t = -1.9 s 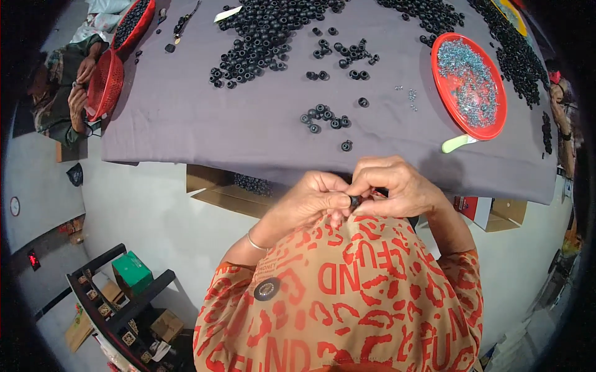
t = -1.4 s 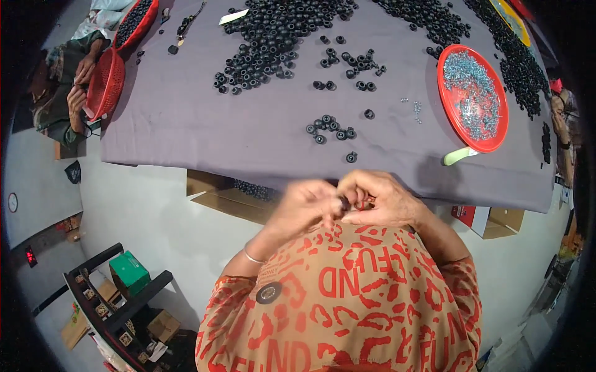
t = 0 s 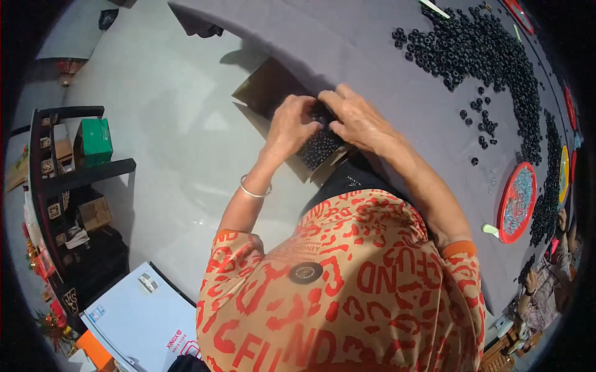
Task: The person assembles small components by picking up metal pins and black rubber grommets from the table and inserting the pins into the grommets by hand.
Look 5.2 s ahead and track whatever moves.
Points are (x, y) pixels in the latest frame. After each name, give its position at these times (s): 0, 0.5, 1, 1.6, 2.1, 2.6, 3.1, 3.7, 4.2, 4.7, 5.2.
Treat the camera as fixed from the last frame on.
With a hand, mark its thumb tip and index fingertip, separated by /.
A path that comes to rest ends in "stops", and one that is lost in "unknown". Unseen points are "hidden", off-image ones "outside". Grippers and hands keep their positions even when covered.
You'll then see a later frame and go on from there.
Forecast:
black rubber grommet: (464, 114) (464, 114) (464, 114) (456, 117) (459, 149) (457, 162) (451, 166) (453, 169) (455, 170) (459, 180) (456, 186)
small metal spring pin: hidden hidden hidden (486, 170) (481, 167) (463, 178) (462, 181) (462, 182) (459, 183) (459, 185) (453, 188)
left hand: (318, 124)/(312, 101) (336, 105)/(335, 98) (447, 132)/(452, 121) (449, 122)/(453, 112) (452, 144)/(454, 143) (448, 156)/(453, 155) (446, 166)/(448, 159) (448, 162)/(449, 160) (447, 162)/(451, 161) (451, 170)/(455, 169) (449, 178)/(453, 173)
right hand: (338, 120)/(328, 99) (424, 173)/(426, 165) (468, 173)/(475, 167) (483, 178)/(491, 172) (481, 172)/(485, 169) (466, 183)/(468, 175) (464, 186)/(466, 178) (465, 186)/(466, 176) (460, 189)/(464, 183) (459, 190)/(466, 188) (454, 194)/(460, 193)

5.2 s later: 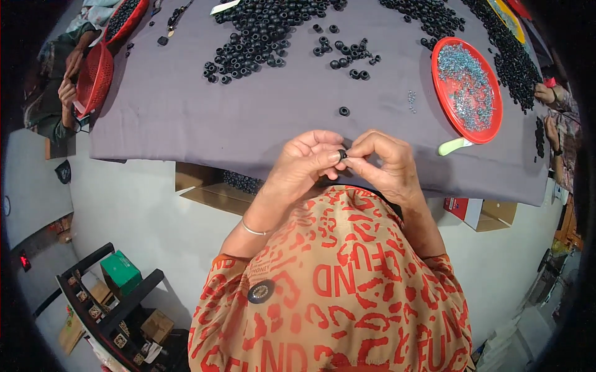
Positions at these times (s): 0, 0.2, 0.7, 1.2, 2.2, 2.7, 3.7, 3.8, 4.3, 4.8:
black rubber grommet: (341, 154) (342, 162) (338, 163) (327, 139) (343, 145) (347, 148) (346, 155) (347, 155) (346, 155) (342, 162)
small black plug: (377, 59) (377, 59) (377, 59) (375, 64) (370, 133) (364, 146) (360, 154) (358, 154) (356, 156) (347, 165)
left hand: (332, 151)/(339, 140) (336, 159)/(338, 148) (329, 163)/(340, 161) (321, 138)/(327, 139) (336, 142)/(344, 140) (337, 146)/(348, 147) (336, 153)/(346, 151) (336, 153)/(346, 151) (335, 154)/(346, 153) (332, 160)/(340, 161)
right hand: (351, 160)/(356, 154) (346, 167)/(351, 157) (340, 169)/(345, 161) (382, 67)/(378, 61) (374, 132)/(371, 123) (368, 152)/(368, 139) (363, 162)/(365, 150) (362, 162)/(365, 149) (361, 163)/(365, 154) (352, 168)/(358, 160)

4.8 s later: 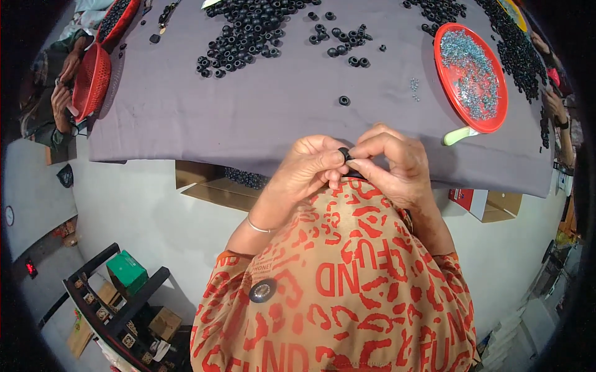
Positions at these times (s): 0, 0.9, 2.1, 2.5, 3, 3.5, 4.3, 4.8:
black rubber grommet: (344, 154) (346, 186) (298, 90) stops
black rubber grommet: (354, 61) (354, 61) (354, 61) (355, 61) (332, 77) (325, 116) (348, 141) (355, 161)
small metal spring pin: hidden hidden hidden hidden (414, 98) (404, 98) (357, 144) hidden
left hand: (333, 152)/(342, 153) (340, 185)/(347, 182) (298, 101)/(291, 86) (347, 73)/(349, 61) (332, 85)/(327, 75) (315, 117)/(320, 108) (333, 140)/(346, 130) (343, 154)/(351, 146)
right hand: (354, 160)/(361, 152) (351, 195)/(347, 184) (397, 57)/(395, 49) (374, 85)/(375, 75) (420, 106)/(424, 97) (408, 103)/(410, 95) (366, 148)/(365, 139) (359, 165)/(358, 148)

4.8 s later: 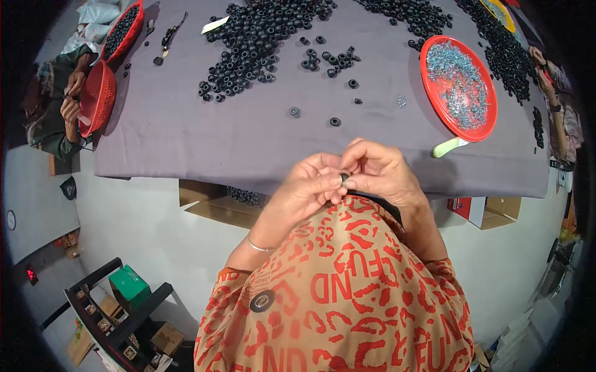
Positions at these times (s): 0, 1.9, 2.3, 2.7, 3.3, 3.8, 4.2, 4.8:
black rubber grommet: (344, 179) (341, 160) (342, 165) (338, 171) (335, 189) (334, 202) (335, 212) (334, 212)
small black plug: (358, 100) (358, 154) (353, 166) (347, 171) (343, 190) hidden hidden hidden
left hand: (333, 173)/(341, 165) (329, 158)/(340, 155) (329, 164)/(343, 163) (328, 166)/(340, 169) (328, 182)/(335, 186) (329, 198)/(337, 200) (329, 213)/(340, 210) (328, 222)/(341, 210)
right hand: (349, 182)/(347, 167) (363, 160)/(367, 148) (362, 168)/(364, 160) (352, 172)/(358, 166) (346, 190)/(339, 175) (340, 212)/(337, 201) (339, 220)/(337, 208) (337, 222)/(336, 208)

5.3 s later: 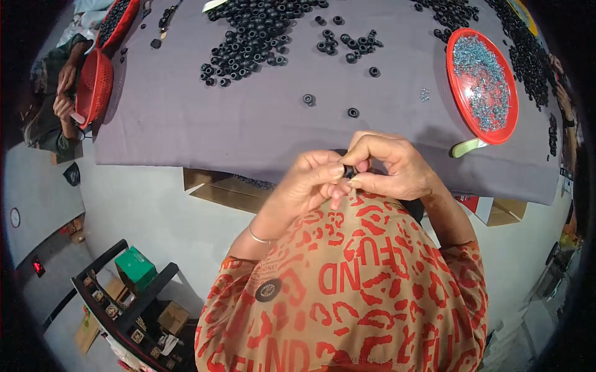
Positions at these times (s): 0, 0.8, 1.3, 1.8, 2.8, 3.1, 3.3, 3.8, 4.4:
black rubber grommet: (348, 172) (349, 168) (350, 191) (349, 228) (347, 160) (351, 168) (351, 171) (347, 181) (349, 218)
small black plug: hidden (356, 172) hidden hidden hidden (361, 171) (360, 176) (355, 185) hidden
left hand: (338, 164)/(348, 172) (336, 166)/(350, 165) (342, 187)/(348, 190) (347, 230)/(342, 227) (337, 163)/(346, 159) (339, 168)/(351, 166) (338, 172)/(351, 171) (339, 179)/(349, 176) (344, 217)/(347, 215)
right hand: (353, 184)/(350, 169) (362, 170)/(369, 165) (357, 195)/(351, 179) (351, 238)/(350, 226) (362, 164)/(361, 161) (367, 173)/(367, 169) (368, 175)/(370, 173) (364, 182)/(368, 180) (357, 227)/(347, 215)

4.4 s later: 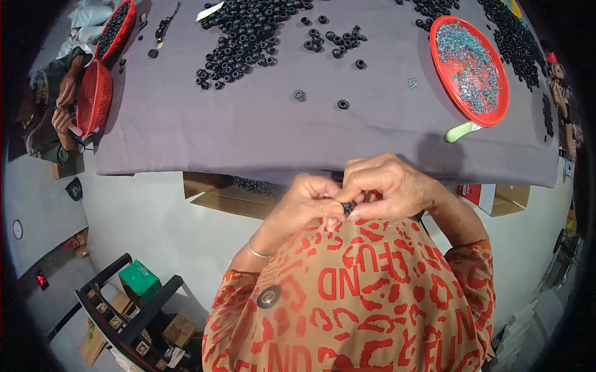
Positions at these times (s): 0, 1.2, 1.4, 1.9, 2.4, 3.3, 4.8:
black rubber grommet: (347, 207) (349, 164) (347, 165) (343, 160) (360, 100) (312, 111) (342, 152)
small black plug: hidden (355, 165) (354, 165) (365, 143) (371, 122) (378, 96) (376, 95)
small metal spring pin: hidden hidden hidden hidden hidden (360, 123) (353, 152)
left hand: (342, 207)/(345, 206) (336, 161)/(348, 165) (336, 158)/(348, 158) (331, 155)/(345, 153) (358, 105)/(354, 100) (312, 112)/(312, 109) (329, 153)/(342, 144)
right hand: (356, 216)/(345, 204) (360, 176)/(355, 164) (364, 169)/(361, 159) (374, 149)/(372, 138) (374, 111)/(369, 93) (379, 112)/(376, 97) (360, 157)/(359, 149)

